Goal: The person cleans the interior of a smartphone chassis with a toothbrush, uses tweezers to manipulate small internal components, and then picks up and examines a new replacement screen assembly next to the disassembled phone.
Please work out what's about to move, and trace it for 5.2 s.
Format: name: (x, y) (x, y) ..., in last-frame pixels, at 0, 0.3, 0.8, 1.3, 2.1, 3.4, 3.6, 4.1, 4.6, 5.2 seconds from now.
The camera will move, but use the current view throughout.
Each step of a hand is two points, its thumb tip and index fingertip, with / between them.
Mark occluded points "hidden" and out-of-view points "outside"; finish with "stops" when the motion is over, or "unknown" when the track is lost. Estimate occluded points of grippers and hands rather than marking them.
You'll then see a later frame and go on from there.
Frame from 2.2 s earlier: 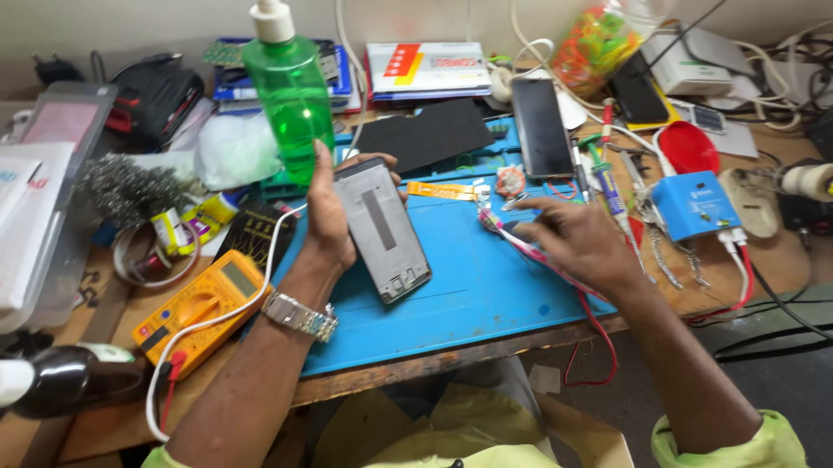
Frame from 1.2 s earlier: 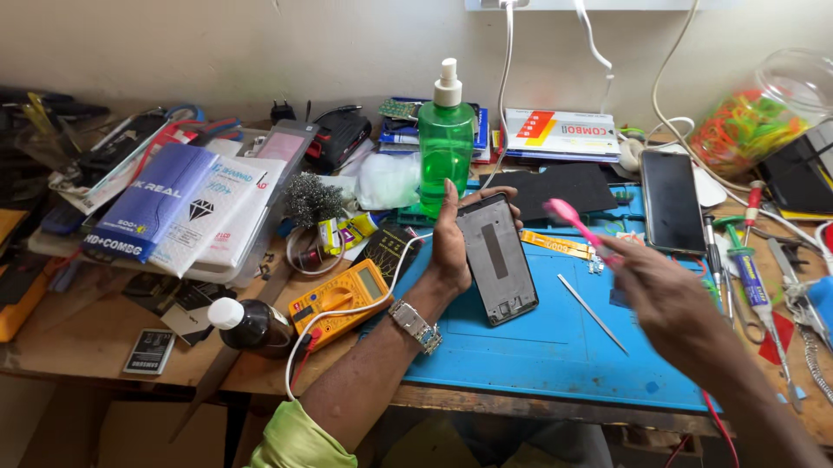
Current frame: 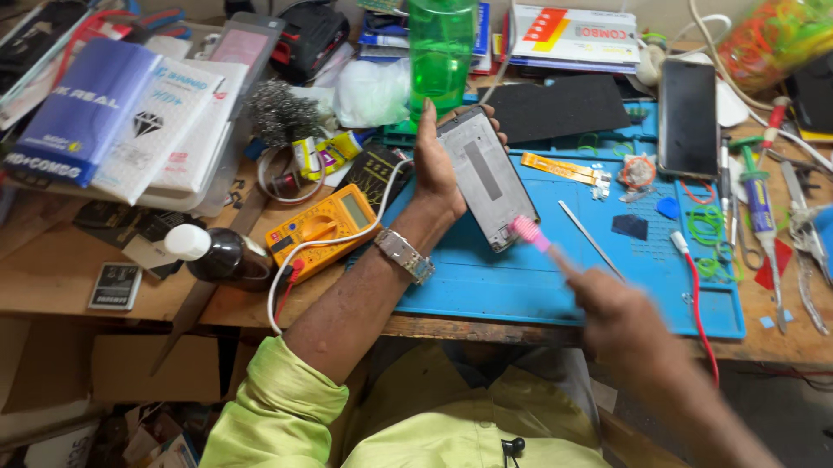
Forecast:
gray smartphone chassis: (487, 178) (487, 181) (497, 192) (484, 197) (504, 201) (503, 231) stops
pink and white toothbrush: (556, 256) (513, 294) (485, 169) (579, 166) (602, 251) stops
white COMBO screen package: (573, 35) (573, 35) (573, 35) (573, 35) (573, 35) (551, 37) (553, 54) (553, 52) (545, 53) (504, 127)
left hand: (423, 100)/(487, 110) (422, 103)/(485, 115) (418, 107)/(517, 125) (406, 112)/(496, 121) (484, 135)/(478, 131) (498, 129)/(480, 108) (500, 134)/(485, 111) (504, 138)/(490, 116) (509, 139)/(490, 113) (557, 166)/(512, 93)
right hand: (589, 308)/(552, 257) (554, 336)/(517, 287) (525, 223)/(501, 174) (591, 211)/(580, 184) (695, 129)/(695, 105) (579, 76)/(572, 35) (585, 73)/(574, 40) (588, 67)/(576, 42) (593, 70)/(571, 31) (626, 180)/(626, 152)

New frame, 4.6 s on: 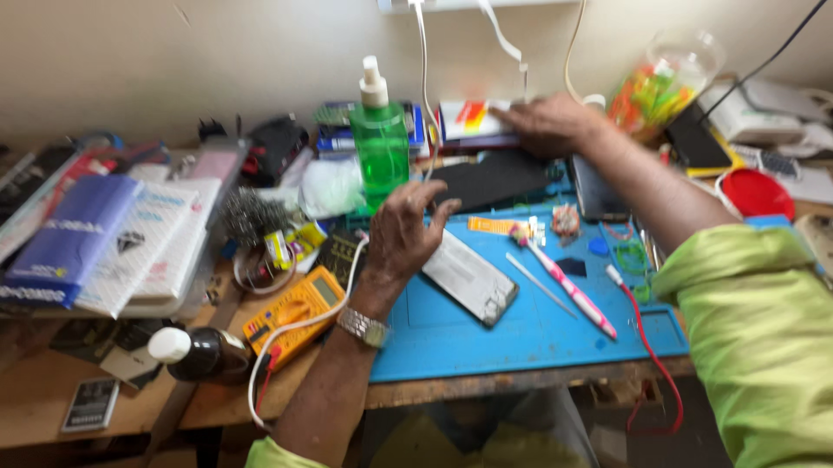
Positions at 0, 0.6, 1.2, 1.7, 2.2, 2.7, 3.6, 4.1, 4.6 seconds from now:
white COMBO screen package: (484, 120) (514, 186) (619, 173) (514, 94) stops
pink-backed replacement screen: hidden hidden (618, 252) (681, 270) (611, 246) (502, 173) (485, 159) stops
left hand: (458, 204)/(437, 186) (499, 223)/(453, 167) (578, 165)/(549, 92) (523, 167)/(485, 136) (548, 231)/(551, 220) (498, 224)/(500, 205) (484, 211)/(484, 195) stops
right hand: (522, 133)/(496, 106) (563, 223)/(557, 201) (665, 282)/(657, 258) (736, 313)/(734, 293) (666, 263)/(669, 238) (524, 170)/(522, 137) (500, 226)/(501, 169) (499, 228)/(497, 197) (500, 228)/(498, 208)

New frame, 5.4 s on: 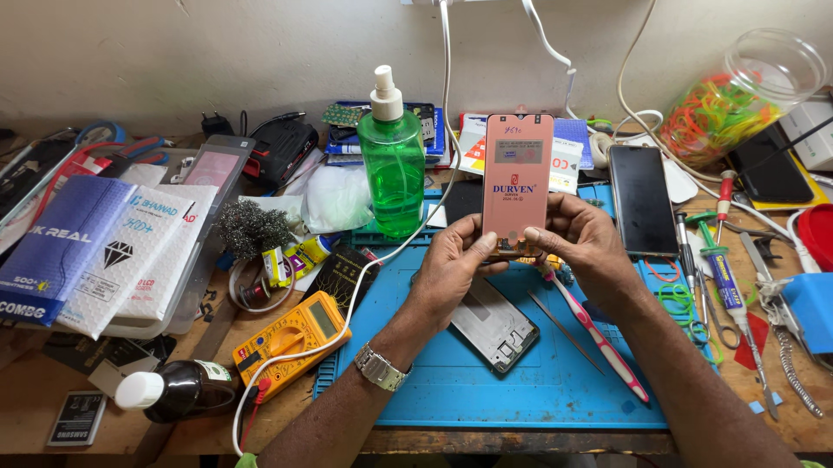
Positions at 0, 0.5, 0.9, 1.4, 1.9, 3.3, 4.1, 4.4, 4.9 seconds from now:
gray smartphone chassis: (492, 325) (492, 325) (492, 325) (492, 325) (492, 325) (477, 308) (485, 310) (487, 306) (502, 315)
pink-backed replacement screen: (517, 183) (520, 195) (525, 192) (534, 188) (559, 184) (597, 277) (632, 322) (627, 319) (632, 310)
left hand: (495, 236)/(507, 224) (490, 230)/(508, 232) (507, 250)/(509, 233) (503, 243)/(501, 223) (501, 239)/(502, 224) (461, 260)/(438, 239) (475, 245)/(485, 247) (474, 239)/(484, 240) (490, 353)/(532, 255)
right hand: (529, 233)/(523, 210) (541, 222)/(529, 204) (547, 218)/(534, 199) (540, 225)/(535, 203) (535, 220)/(532, 209) (618, 290)/(598, 262) (666, 349)/(622, 284) (680, 341)/(621, 283) (669, 334)/(628, 271)

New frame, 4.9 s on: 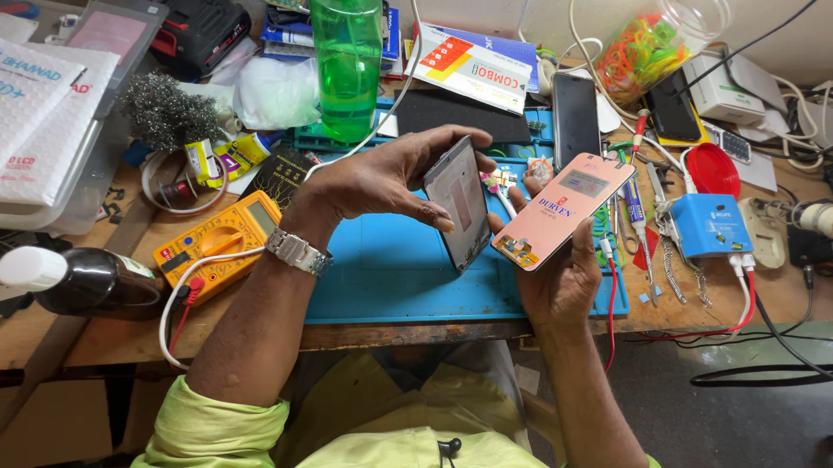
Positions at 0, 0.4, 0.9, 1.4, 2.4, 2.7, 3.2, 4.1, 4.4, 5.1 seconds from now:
gray smartphone chassis: (458, 203) (473, 203) (470, 195) (470, 195) (471, 190) (470, 187) (465, 177) (429, 165) stops
pink-backed replacement screen: (564, 211) (561, 209) (507, 191) (495, 189) (480, 189) (479, 186) (472, 176) hidden hidden hidden
left hand: (448, 233)/(489, 148) (465, 216)/(490, 145) (475, 182)/(483, 134) (476, 177)/(482, 133) (472, 166)/(482, 130) (459, 142)/(479, 121) (429, 109)/(465, 113) (362, 120)/(441, 117) (376, 122)/(441, 124) (381, 122)/(445, 127)
right hand: (595, 223)/(561, 180) (533, 246)/(577, 177) (492, 232)/(518, 162) (482, 229)/(506, 158) (469, 225)/(495, 158) (498, 231)/(490, 179) (504, 237)/(500, 214) (480, 231)/(505, 192) (462, 233)/(467, 199) (458, 233)/(458, 209)

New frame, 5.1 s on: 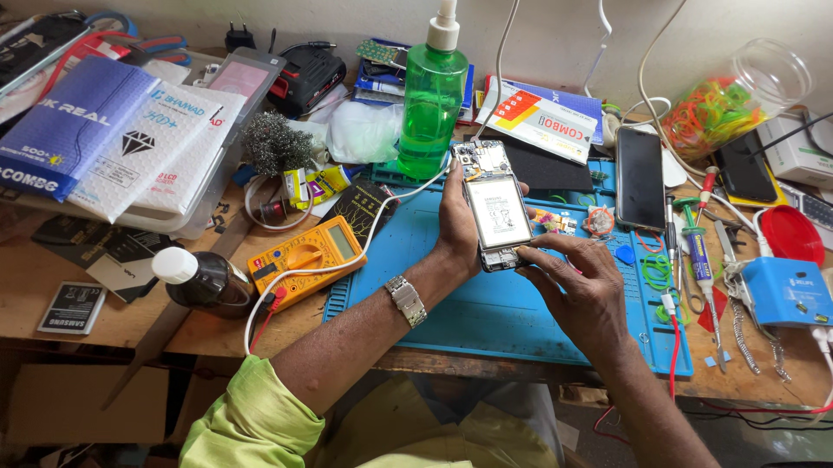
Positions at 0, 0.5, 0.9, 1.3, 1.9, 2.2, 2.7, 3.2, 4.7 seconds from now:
gray smartphone chassis: (495, 205) (495, 205) (503, 204) (503, 206) (502, 208) (502, 207) (502, 207) (506, 201) (526, 189)
left hand: (452, 164)/(511, 172) (453, 163)/(512, 170) (457, 160)/(523, 171) (459, 161)/(524, 174) (458, 165)/(519, 174) (458, 163)/(522, 177) (459, 161)/(529, 179) (458, 155)/(537, 172) (535, 239)/(518, 173)
right hand: (521, 272)/(523, 250) (518, 272)/(522, 248) (538, 264)/(543, 240) (535, 260)/(533, 248) (523, 280)/(524, 253) (519, 284)/(522, 256) (517, 289)/(520, 260) (553, 251)/(552, 226) (551, 234)/(566, 207)

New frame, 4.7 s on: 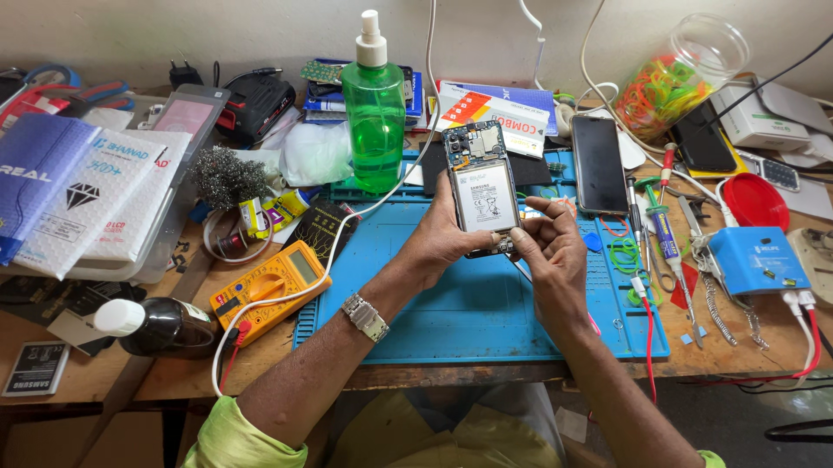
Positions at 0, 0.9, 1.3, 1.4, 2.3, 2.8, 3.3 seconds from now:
gray smartphone chassis: (483, 189) (487, 191) (485, 195) (480, 201) (468, 212) (447, 202) (476, 191)
pink-backed replacement screen: hidden hidden hidden hidden (474, 212) (450, 196) (476, 188)
left hand: (497, 238)/(474, 173) (493, 222)/(476, 177) (479, 203)/(478, 177) (469, 186)/(474, 171) (435, 169)/(431, 144) (389, 171)/(401, 130) (435, 159)/(443, 152)
right hand: (513, 231)/(526, 201) (506, 236)/(524, 201) (503, 240)/(523, 200) (501, 242)/(518, 201) (490, 249)/(495, 226) (477, 232)/(482, 220) (488, 257)/(472, 232)

